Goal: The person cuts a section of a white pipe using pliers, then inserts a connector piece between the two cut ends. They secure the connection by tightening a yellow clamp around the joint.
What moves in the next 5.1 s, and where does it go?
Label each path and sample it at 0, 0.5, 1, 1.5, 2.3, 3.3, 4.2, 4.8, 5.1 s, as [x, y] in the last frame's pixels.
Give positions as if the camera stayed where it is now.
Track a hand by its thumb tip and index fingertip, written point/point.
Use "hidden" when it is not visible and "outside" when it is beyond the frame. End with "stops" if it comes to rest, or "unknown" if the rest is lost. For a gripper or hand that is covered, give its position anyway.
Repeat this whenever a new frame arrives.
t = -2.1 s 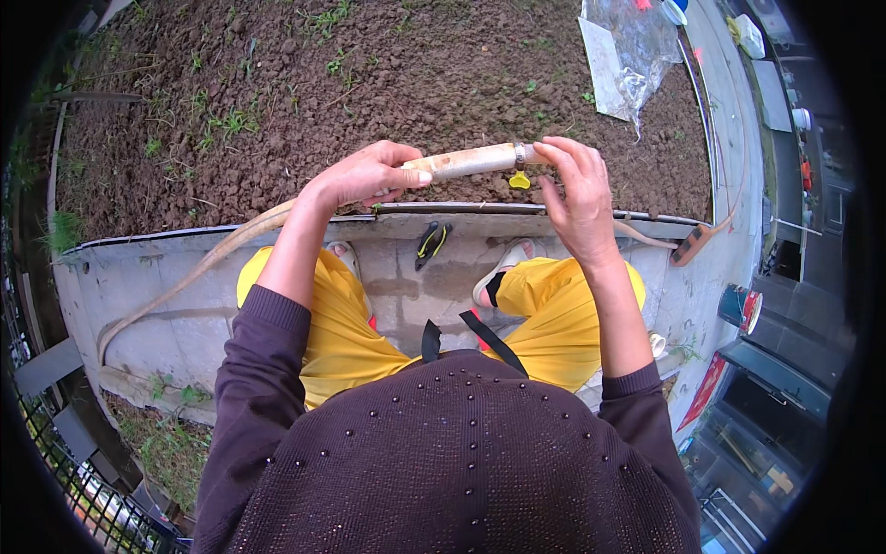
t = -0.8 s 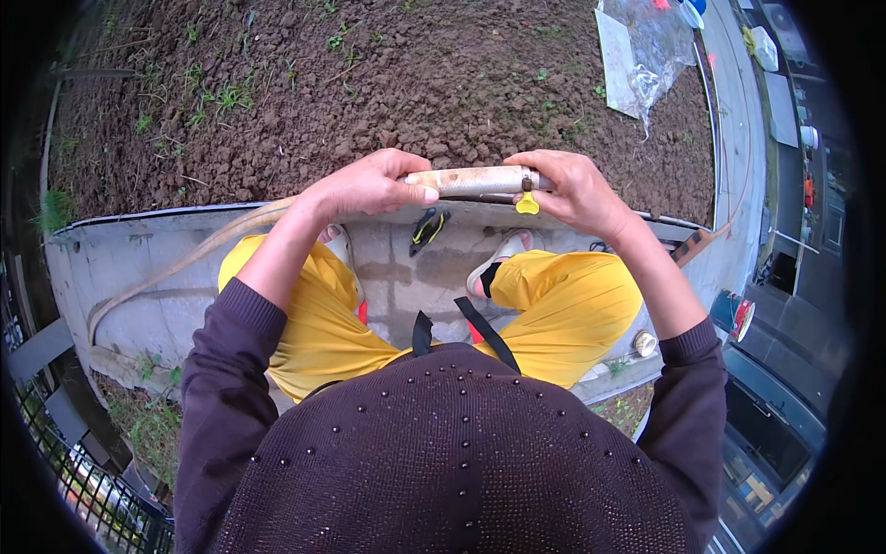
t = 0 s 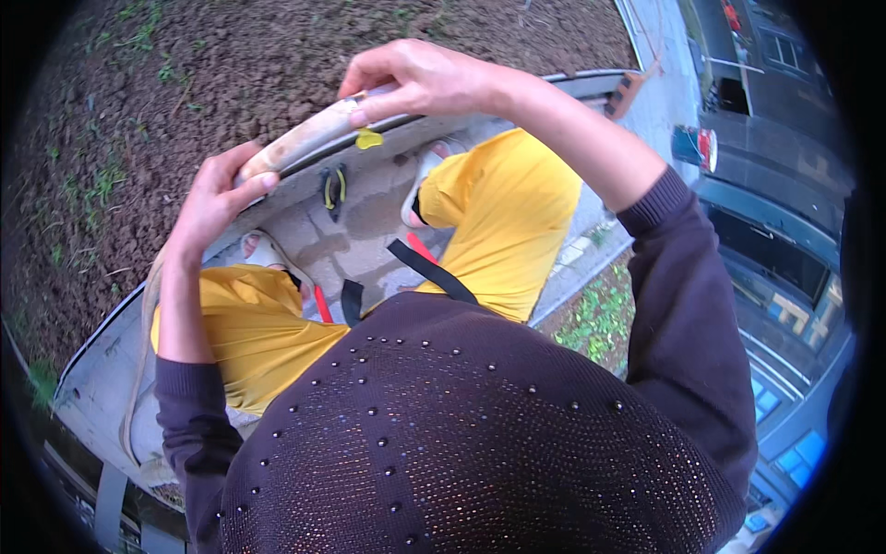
dirty white hose: [305, 137] [313, 113] [311, 117] [308, 110] [313, 111] [310, 115] [316, 151] [314, 142] [311, 140]
metal hose clamp with yellow key: [363, 127] [369, 93] [367, 96] [365, 87] [367, 92] [370, 95] [352, 151] [349, 141] [344, 139]
left hand: [276, 176]/[268, 178] [286, 159]/[277, 161] [284, 160]/[284, 172] [286, 155]/[270, 159] [286, 154]/[272, 159] [287, 153]/[271, 161] [303, 184]/[281, 177] [297, 176]/[273, 174] [294, 170]/[272, 169]
right hand: [354, 124]/[349, 100] [397, 80]/[379, 75] [380, 78]/[354, 64] [394, 81]/[349, 109] [370, 104]/[356, 118] [397, 98]/[400, 103] [368, 144]/[343, 116] [375, 130]/[366, 103] [365, 128]/[360, 101]

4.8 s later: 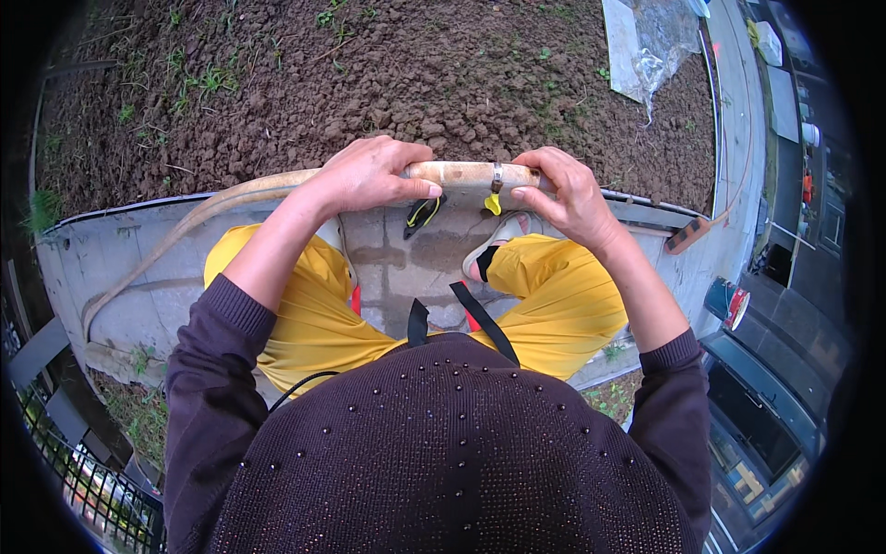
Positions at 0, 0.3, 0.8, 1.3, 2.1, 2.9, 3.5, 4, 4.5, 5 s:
dirty white hose: [465, 173] [464, 170] [460, 174] [437, 176] [432, 153] [425, 152] [418, 152] [424, 152] [430, 156] [440, 155]
metal hose clamp with yellow key: [496, 190] [492, 185] [489, 190] [452, 189] [450, 164] [404, 154] [403, 156] [438, 152] [445, 155] [461, 160]
left hand: [440, 195]/[409, 177] [439, 188]/[411, 172] [439, 194]/[409, 179] [443, 197]/[421, 182] [432, 173]/[419, 150] [406, 178]/[420, 132] [409, 177]/[399, 151] [420, 172]/[405, 154] [423, 173]/[418, 154] [424, 172]/[421, 151]
right hand: [521, 192]/[522, 165] [514, 186]/[520, 161] [503, 191]/[502, 163] [467, 193]/[467, 164] [444, 156]/[448, 136] [433, 157]/[436, 142] [425, 159]/[427, 143] [444, 169]/[442, 138] [450, 172]/[449, 141] [462, 174]/[462, 142]

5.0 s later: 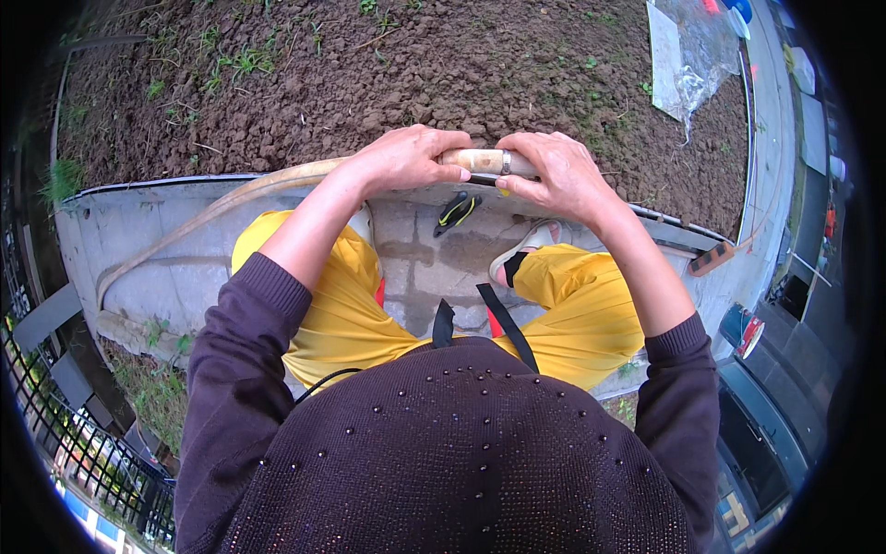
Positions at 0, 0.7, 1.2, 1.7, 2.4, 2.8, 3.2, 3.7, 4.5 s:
dirty white hose: [485, 161] [485, 155] [484, 157] [482, 157] [482, 158] [481, 152] [517, 143] stops
metal hose clamp with yellow key: [505, 168] [496, 166] [495, 165] [494, 165] [493, 165] [491, 161] [492, 154] [489, 155] [485, 151]
left hand: [467, 177]/[465, 154] [483, 169]/[471, 149] [472, 175]/[475, 150] [469, 176]/[470, 152] [469, 176]/[471, 153] [477, 168]/[484, 140] [481, 159]/[485, 133] stops
right hand: [505, 182]/[507, 149] [495, 177]/[499, 141] [494, 177]/[496, 140] [495, 179]/[496, 142] [493, 178]/[496, 141] [498, 166]/[508, 130] [494, 174]/[494, 169] [498, 165]/[474, 170] [497, 157]/[465, 168]

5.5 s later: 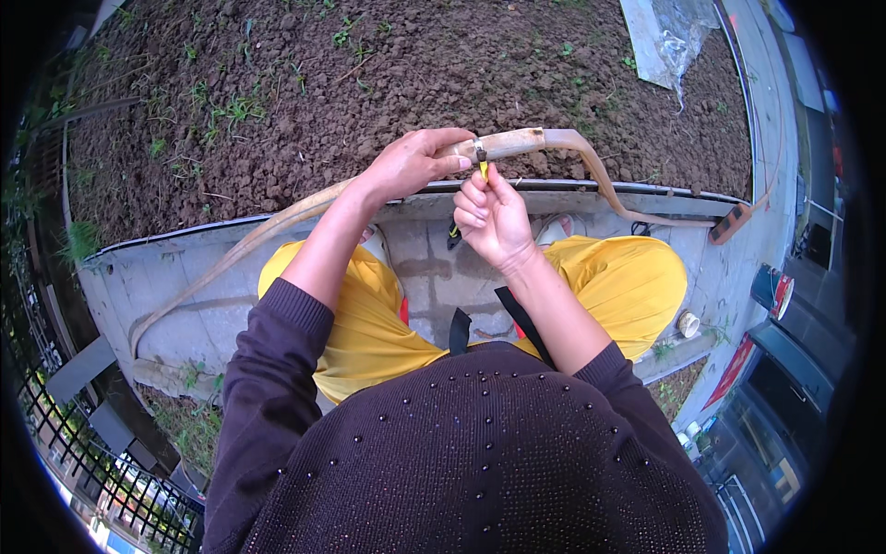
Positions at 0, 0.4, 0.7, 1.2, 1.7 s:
right hand: [493, 163]/[483, 180] [473, 177]/[488, 178] [492, 159]/[476, 178] [476, 174]/[486, 171] [493, 160]/[464, 176]

